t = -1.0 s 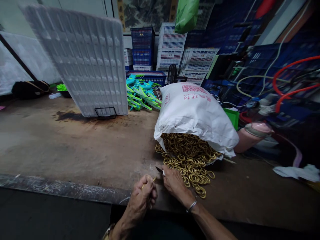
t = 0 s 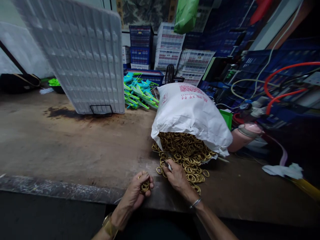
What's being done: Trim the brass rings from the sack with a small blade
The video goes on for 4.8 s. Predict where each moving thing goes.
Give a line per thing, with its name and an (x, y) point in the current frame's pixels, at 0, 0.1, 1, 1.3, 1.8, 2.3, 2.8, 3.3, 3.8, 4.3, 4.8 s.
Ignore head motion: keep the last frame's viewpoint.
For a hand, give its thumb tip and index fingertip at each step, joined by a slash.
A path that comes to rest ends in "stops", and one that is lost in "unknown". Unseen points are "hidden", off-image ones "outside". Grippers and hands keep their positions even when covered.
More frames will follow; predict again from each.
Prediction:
small blade with pale wrapped handle: (169, 166) (167, 169) (168, 173) (167, 176) (162, 185) (160, 186) (166, 179) (164, 178) (166, 176) (157, 186) (162, 176)
handful of brass rings: (145, 186) (147, 185) (149, 187) (149, 188) (147, 188) (148, 189) (148, 195) (146, 191) (147, 196) (144, 191) (145, 202)
brass ring: (159, 171) (159, 170) (158, 181) (157, 182) (155, 182) (155, 184) (156, 182) (155, 185) (155, 183) (152, 185) (152, 187)
left hand: (150, 173)/(149, 177) (152, 172)/(152, 175) (160, 180)/(158, 185) (158, 182)/(157, 187) (156, 181)/(154, 186) (156, 182)/(154, 188) (154, 182)/(153, 186) (155, 184)/(154, 191) (154, 184)/(155, 189) (153, 184)/(152, 190) (151, 187)/(151, 194)
right hand: (165, 167)/(165, 167) (162, 169)/(162, 170) (159, 176)/(162, 181) (160, 177)/(160, 182) (162, 186)/(158, 188) (165, 190)/(157, 186) (160, 177)/(158, 183) (155, 178)/(157, 187) (158, 177)/(158, 186) (162, 191)/(154, 187) (168, 181)/(162, 179)

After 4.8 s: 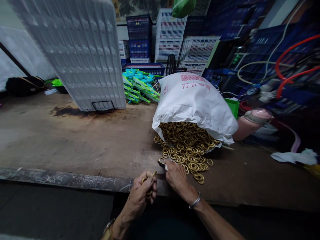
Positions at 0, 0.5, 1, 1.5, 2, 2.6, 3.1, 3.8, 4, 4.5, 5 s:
small blade with pale wrapped handle: (165, 166) (163, 161) (167, 161) (167, 162) (164, 164) (161, 172) (164, 165) (166, 157) (165, 160) (163, 167) (167, 163)
handful of brass rings: (148, 188) (141, 184) (141, 174) (147, 176) (147, 175) (146, 175) (146, 184) (147, 186) (146, 183) (144, 174) (146, 176)
brass ring: (154, 175) (145, 173) hidden hidden hidden hidden hidden hidden hidden hidden hidden
brass ring: (162, 161) (160, 162) (159, 164) (158, 171) (156, 171) (154, 170) (157, 176) (153, 175) hidden hidden hidden
left hand: (153, 174)/(154, 181) (144, 169)/(146, 170) (151, 167)/(150, 171) (157, 171)/(160, 171) (158, 170)/(157, 176) (155, 168)/(154, 175) (156, 174)/(155, 180) (153, 172)/(155, 172) (152, 171)/(152, 172) (154, 166)/(155, 172) (157, 169)/(157, 174)
right hand: (171, 170)/(165, 168) (164, 162)/(163, 160) (162, 162)/(162, 164) (158, 167)/(159, 170) (157, 165)/(157, 171) (165, 176)/(156, 173) (169, 169)/(164, 165) (170, 159)/(167, 156) (166, 162)/(163, 160) (158, 167)/(159, 168) (160, 164)/(161, 171)

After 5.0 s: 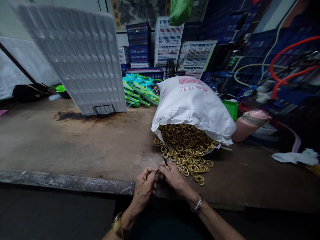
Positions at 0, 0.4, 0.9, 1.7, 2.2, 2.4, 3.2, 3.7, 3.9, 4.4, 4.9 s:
small blade with pale wrapped handle: (166, 165) (166, 167) (164, 171) (165, 162) (167, 157) (167, 158) (167, 161) (166, 161) (164, 163) (164, 164) (160, 174)
handful of brass rings: (146, 178) (147, 178) (150, 183) (151, 190) (150, 186) (150, 185) (148, 180) (147, 177) (145, 177) (150, 187) (149, 186)
brass ring: hidden hidden hidden hidden hidden hidden (158, 166) (157, 177) (156, 178) stops
left hand: (157, 170)/(157, 176) (158, 171)/(158, 179) (155, 170)/(155, 174) (156, 174)/(157, 181) (152, 168)/(151, 170) (141, 154)/(144, 150) (152, 167)/(150, 171) (159, 172)/(158, 173) (156, 170)/(155, 172) (156, 171)/(155, 176) (154, 170)/(152, 175)
right hand: (159, 166)/(160, 173) (158, 167)/(158, 173) (163, 172)/(160, 175) (171, 165)/(166, 161) (166, 156)/(164, 154) unknown

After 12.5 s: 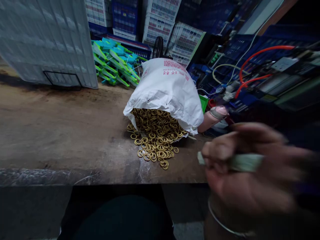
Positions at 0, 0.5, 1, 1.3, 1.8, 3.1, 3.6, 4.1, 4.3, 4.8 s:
small blade with pale wrapped handle: hidden (181, 155) (166, 152) (162, 150) (160, 149) (179, 157) (176, 171) (164, 165) (158, 155) (153, 158)
brass ring: hidden hidden hidden hidden hidden (168, 173) (167, 172) (156, 167) hidden hidden
brass ring: hidden hidden hidden hidden hidden hidden hidden (149, 169) (147, 161) (142, 161)

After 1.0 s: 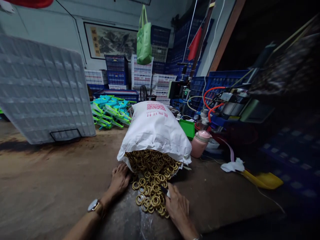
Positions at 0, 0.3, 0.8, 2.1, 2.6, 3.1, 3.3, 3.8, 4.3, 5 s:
small blade with pale wrapped handle: (168, 193) (163, 190) (160, 190) (181, 197) (182, 218) (167, 212) (157, 200) (151, 206) stops
brass ring: hidden hidden hidden (172, 223) (172, 222) (157, 217) hidden hidden hidden hidden
brass ring: hidden hidden hidden hidden hidden (149, 222) (147, 211) (140, 212) (139, 214) (135, 221)
left hand: (130, 173)/(132, 168) (130, 182)/(132, 174) (138, 218)/(134, 193) (152, 224)/(157, 214) (138, 215)/(145, 204) (146, 234)/(153, 217) (144, 223)/(151, 210) (141, 213)/(141, 221) (136, 215)/(136, 222) (134, 223)/(134, 233)
right hand: (171, 195)/(167, 183) (165, 193)/(162, 183) (161, 192)/(157, 187) (174, 193)/(171, 194) (174, 218)/(173, 211) (160, 211)/(161, 215) (148, 203)/(150, 206) (140, 206)/(142, 213) (141, 204)/(140, 214) (157, 213)/(148, 206)

